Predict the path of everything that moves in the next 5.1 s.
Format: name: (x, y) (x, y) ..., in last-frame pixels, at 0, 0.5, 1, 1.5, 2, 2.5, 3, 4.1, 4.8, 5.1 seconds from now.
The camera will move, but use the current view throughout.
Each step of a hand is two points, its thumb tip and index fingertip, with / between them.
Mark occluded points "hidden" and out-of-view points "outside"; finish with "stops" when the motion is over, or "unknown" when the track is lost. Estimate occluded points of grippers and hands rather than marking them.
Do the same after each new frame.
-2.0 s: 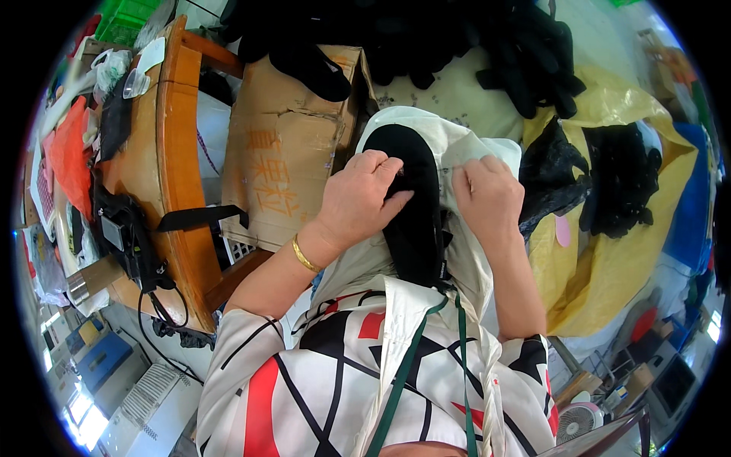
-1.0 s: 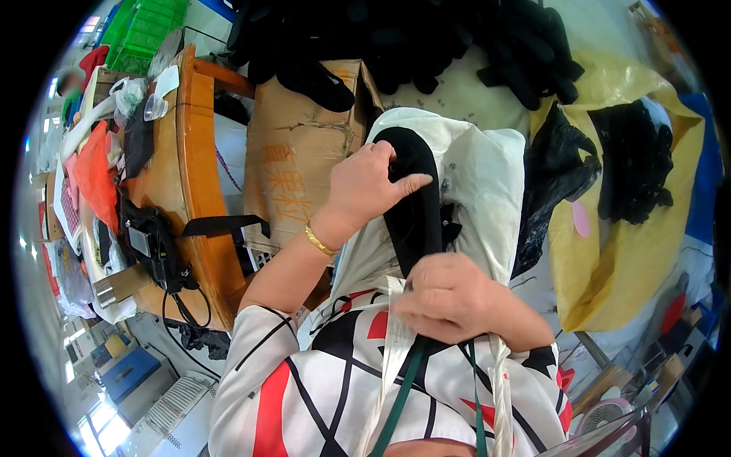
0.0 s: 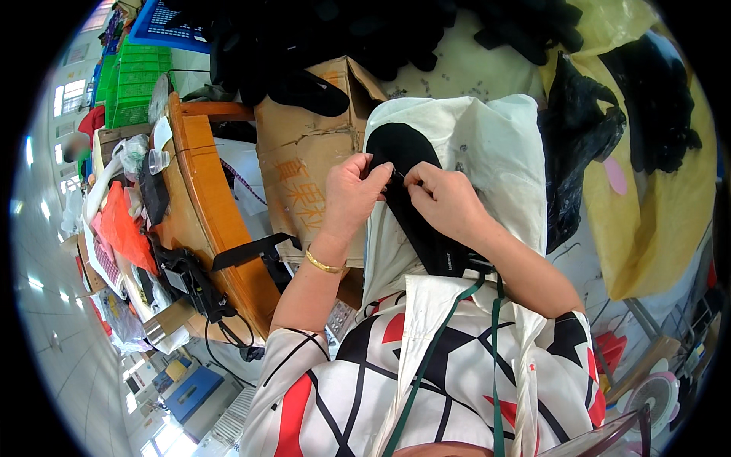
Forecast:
black fabric shoe: (413, 206) (409, 207) (413, 208) (404, 206) (416, 210) (422, 200) (421, 201) (427, 222) (444, 272) (446, 269)
sewing needle with black thread: (401, 175) (397, 171) (397, 174) (395, 172) (446, 156) (499, 141) hidden (405, 151) (501, 258) (499, 283)
left hand: (390, 164)/(386, 174) (387, 163)/(387, 171) (387, 164)/(388, 171) (385, 163)/(386, 170) (393, 170)/(393, 176) (393, 168)/(392, 175) (390, 167)/(388, 171) (411, 180)/(406, 156) (445, 240)/(471, 234) (449, 236)/(470, 233)
right hand: (415, 187)/(414, 182) (409, 183)/(413, 177) (414, 180)/(413, 177) (409, 182)/(414, 178) (404, 162)/(406, 156) (508, 108)/(501, 120) (449, 164)/(445, 154) (424, 134)/(418, 166) (526, 249)/(514, 275) (528, 280)/(513, 301)

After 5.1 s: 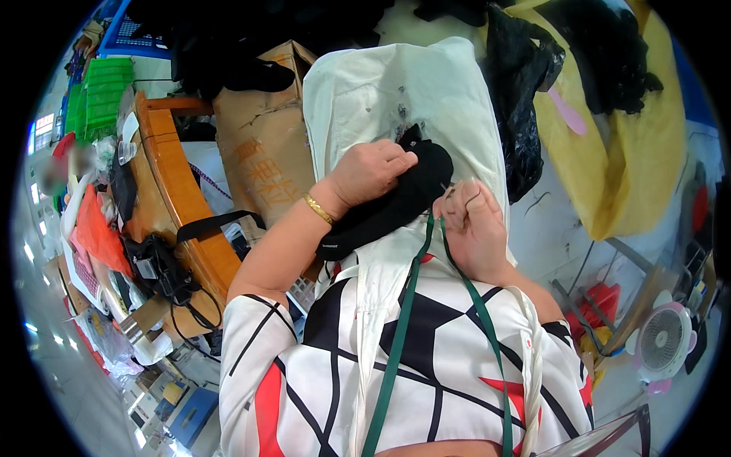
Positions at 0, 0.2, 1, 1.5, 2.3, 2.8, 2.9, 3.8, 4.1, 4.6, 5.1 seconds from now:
sewing needle with black thread: (447, 191) (454, 185) (430, 193) (458, 177) (459, 178) (479, 185) (499, 183) (458, 166) (441, 160) (476, 168) (491, 169)
left hand: (395, 171)/(414, 161) (395, 171)/(414, 162) (422, 177)/(404, 186) (396, 168)/(391, 175) (389, 165)/(389, 171) (392, 171)/(389, 178) (392, 170)/(390, 177) (393, 170)/(391, 175) (389, 167)/(388, 173) (393, 169)/(392, 164) (404, 171)/(399, 165)
right hand: (477, 181)/(467, 208) (480, 172)/(469, 195) (421, 219)/(420, 212) (460, 190)/(454, 182) (458, 179)/(457, 180) (496, 168)/(491, 171) (511, 169)/(506, 172) (411, 176)/(408, 168) (443, 145)/(440, 153) (485, 140)/(482, 146) (507, 143)/(503, 147)

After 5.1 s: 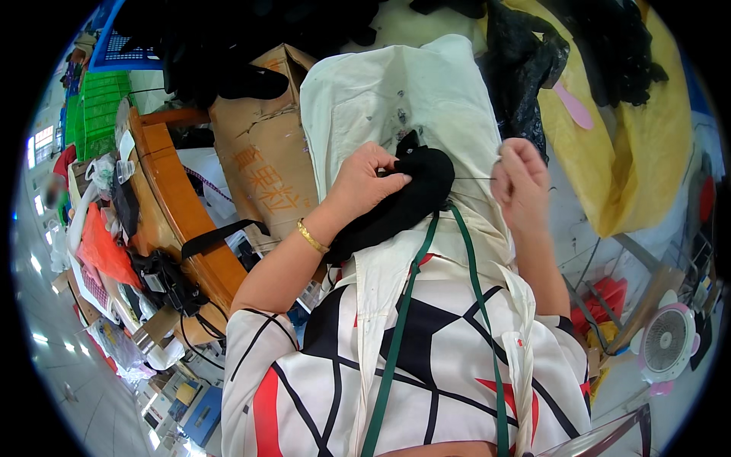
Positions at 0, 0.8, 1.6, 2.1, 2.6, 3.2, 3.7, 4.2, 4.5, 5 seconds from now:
black fabric shoe: (400, 203) (401, 212) (402, 206) (414, 197) (413, 196) (399, 192) (402, 193) (401, 201) stops
sewing needle with black thread: (493, 175) hidden (443, 158) (468, 164) (464, 131) (455, 98) stops
thread snips on green ribbon: hidden hidden hidden hidden hidden hidden (464, 205) (437, 176) stops
left hand: (404, 179)/(399, 172) (405, 179)/(404, 187) (402, 182)/(400, 186) (406, 183)/(405, 180) (415, 170)/(412, 167) (410, 158)/(404, 156) (411, 159)/(410, 162) (410, 164)/(409, 167) unknown
right hand: (509, 150)/(506, 155) (437, 227)/(435, 226) (453, 141)/(451, 147) (483, 141)/(480, 145) (480, 111)/(479, 116) (427, 217)/(457, 212) (481, 224)/(483, 212) (441, 191)/(454, 179) (440, 190)/(456, 181) (435, 186)/(455, 185)

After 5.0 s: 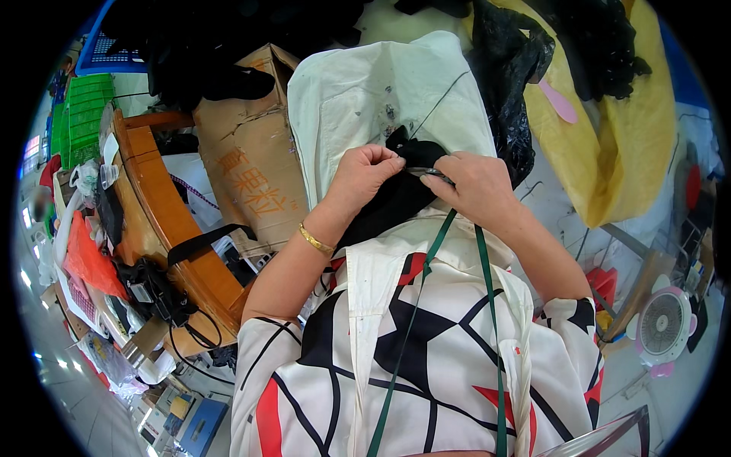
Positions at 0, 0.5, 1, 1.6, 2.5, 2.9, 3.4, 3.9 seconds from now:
black fabric shoe: (393, 198) (399, 189) (409, 192) (393, 185) (363, 173) (458, 134) hidden hidden
sewing needle with black thread: (447, 93) (447, 93) (452, 103) (487, 126) (461, 147) (493, 124) (526, 100) hidden
thread snips on green ribbon: (428, 173) (420, 201) stops
left hand: (402, 162)/(401, 163) (396, 162)/(393, 165) (402, 190)/(397, 186) (401, 203)/(391, 196) (384, 199)/(364, 202) (409, 157)/(407, 156) (358, 140)/(353, 140) (395, 149)/(392, 139)
right hand: (429, 181)/(448, 179) (485, 387)/(426, 309) (445, 128)/(439, 135) (500, 129)/(492, 122) (419, 179)/(422, 186) (515, 137)/(501, 147) (539, 101)/(530, 108) (472, 132)/(471, 154)

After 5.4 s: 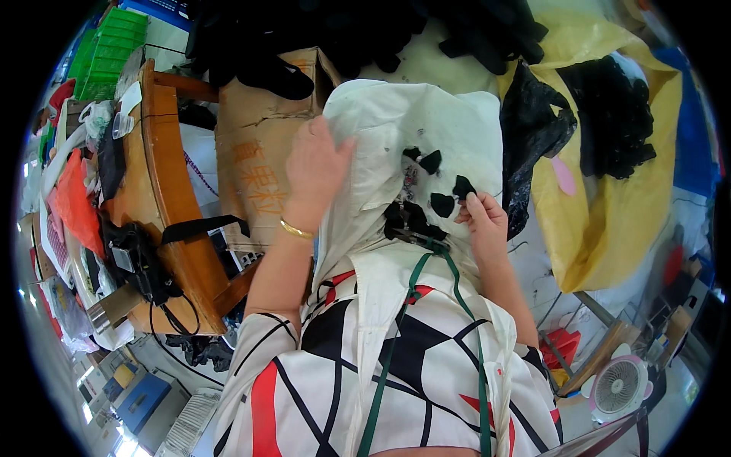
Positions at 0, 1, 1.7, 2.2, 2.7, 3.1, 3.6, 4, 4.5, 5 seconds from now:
sewing needle with black thread: hidden hidden hidden (452, 203) (440, 218) (467, 200) (458, 222) (531, 197) (490, 209) (455, 209)
black bow with beaded center: (453, 197) (425, 212) (416, 214) (419, 234) (416, 238) (417, 244) (409, 232) (400, 223) (424, 218) (423, 224)
left hand: (355, 142)/(336, 137) (403, 220)/(415, 207) (404, 224)/(410, 210) (400, 234)/(415, 227) (391, 237)/(410, 230) (391, 243)/(410, 240) (395, 233)/(402, 227) (396, 229)/(396, 221) (417, 225)/(417, 214) (416, 230)/(422, 216)
right hand: (470, 196)/(461, 203) (447, 211)/(447, 200) (443, 215)/(441, 199) (451, 193)/(447, 197) (440, 220)/(438, 221) (470, 200)/(467, 211) (456, 233)/(454, 226) (528, 203)/(522, 201) (480, 218)/(475, 199) (437, 233)/(438, 223)

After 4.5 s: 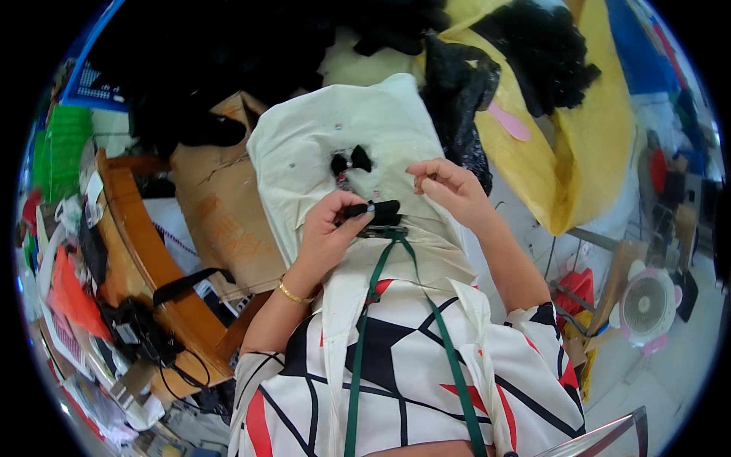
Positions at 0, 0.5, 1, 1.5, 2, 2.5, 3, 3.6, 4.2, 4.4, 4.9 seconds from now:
sewing needle with black thread: (429, 177) (394, 189) (375, 223) (376, 226) (373, 229) (373, 223) (370, 226) (432, 132) hidden hidden hidden
black bow with beaded center: (370, 209) (369, 214) (366, 233) (367, 237) (370, 242) (370, 239) (356, 231) (339, 198) (388, 118) (393, 121) (404, 129)
left hand: (365, 217)/(363, 207) (365, 222)/(366, 208) (359, 238)/(364, 223) (360, 241)/(366, 226) (363, 243)/(368, 234) (368, 244)/(366, 232) (361, 239)/(364, 226) (336, 202)/(333, 196) (290, 99)/(294, 101) (292, 90)/(299, 99) (277, 94)/(282, 104)
right hand: (422, 189)/(412, 173) (384, 218)/(383, 208) (391, 225)/(385, 223) (395, 231)/(383, 229) (385, 235)/(380, 236) (372, 230)/(363, 217) (372, 242)/(374, 237) (452, 113)/(451, 106) (403, 126)/(402, 121) (411, 130)/(408, 124) (414, 135)/(411, 124)

